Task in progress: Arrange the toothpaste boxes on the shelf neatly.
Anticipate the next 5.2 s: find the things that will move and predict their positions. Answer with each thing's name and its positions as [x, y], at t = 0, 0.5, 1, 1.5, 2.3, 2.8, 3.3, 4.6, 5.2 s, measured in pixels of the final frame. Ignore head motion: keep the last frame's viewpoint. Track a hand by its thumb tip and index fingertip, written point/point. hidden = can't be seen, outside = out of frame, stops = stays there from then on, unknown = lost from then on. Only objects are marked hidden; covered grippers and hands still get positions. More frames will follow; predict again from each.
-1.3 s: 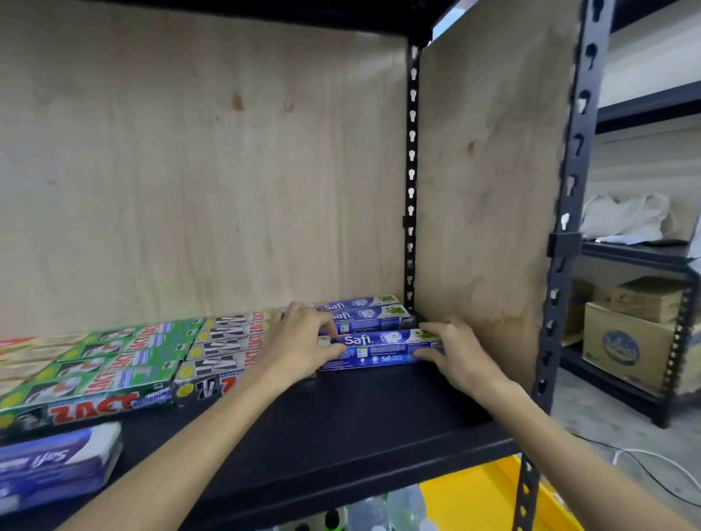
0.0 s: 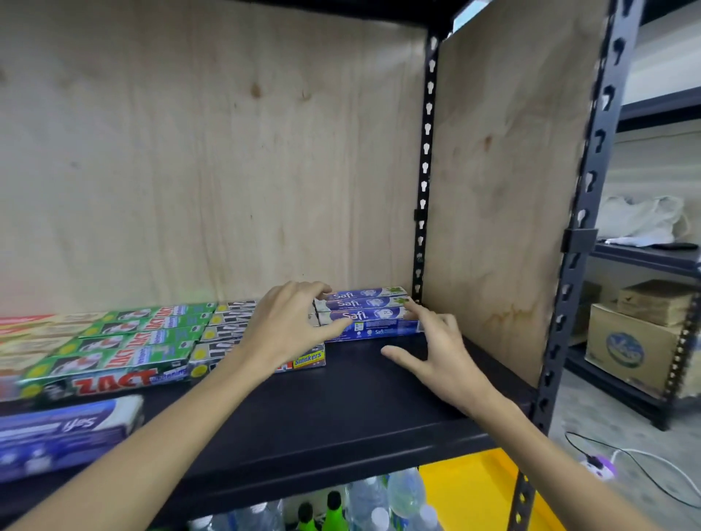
blue Safi toothpaste box: [49, 438] [49, 438] [49, 438] [49, 438] [197, 394] [221, 386] [220, 393] [191, 420] [382, 371]
left hand: [348, 318]/[332, 291] [260, 365]/[224, 324] [256, 363]/[227, 325] [143, 403]/[127, 354] [44, 432]/[67, 406] [107, 422]/[113, 386] [87, 387]/[102, 405] [67, 501]/[102, 436] [337, 392]/[323, 360]
right hand: [385, 346]/[407, 298] [324, 370]/[347, 323] [300, 357]/[322, 314] [220, 408]/[242, 351] [202, 382]/[241, 413] [259, 386]/[259, 372] [254, 387]/[256, 379] [183, 445]/[231, 354] [411, 381]/[421, 331]

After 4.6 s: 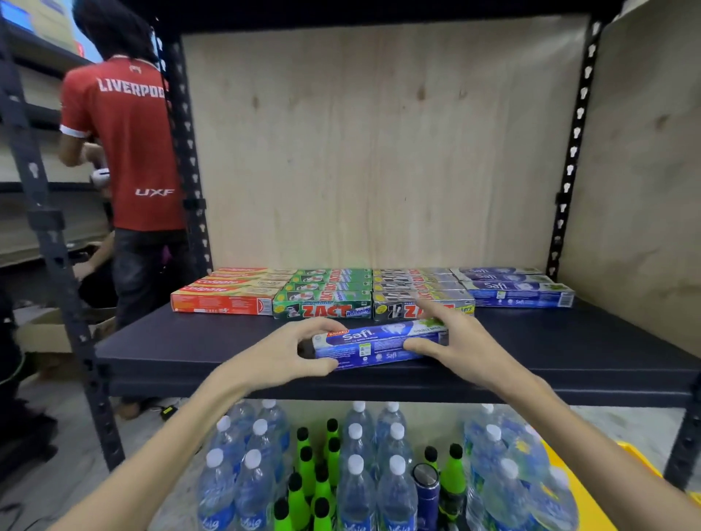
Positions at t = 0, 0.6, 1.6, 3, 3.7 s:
blue Safi toothpaste box: [378, 343] [541, 326] [521, 303] [552, 312] hidden
left hand: [337, 363]/[347, 333] [506, 331]/[484, 310] [490, 307]/[465, 279] [488, 409]/[457, 350] outside
right hand: [405, 342]/[416, 296] [568, 335]/[573, 298] [548, 307]/[571, 280] [550, 411]/[579, 366] outside

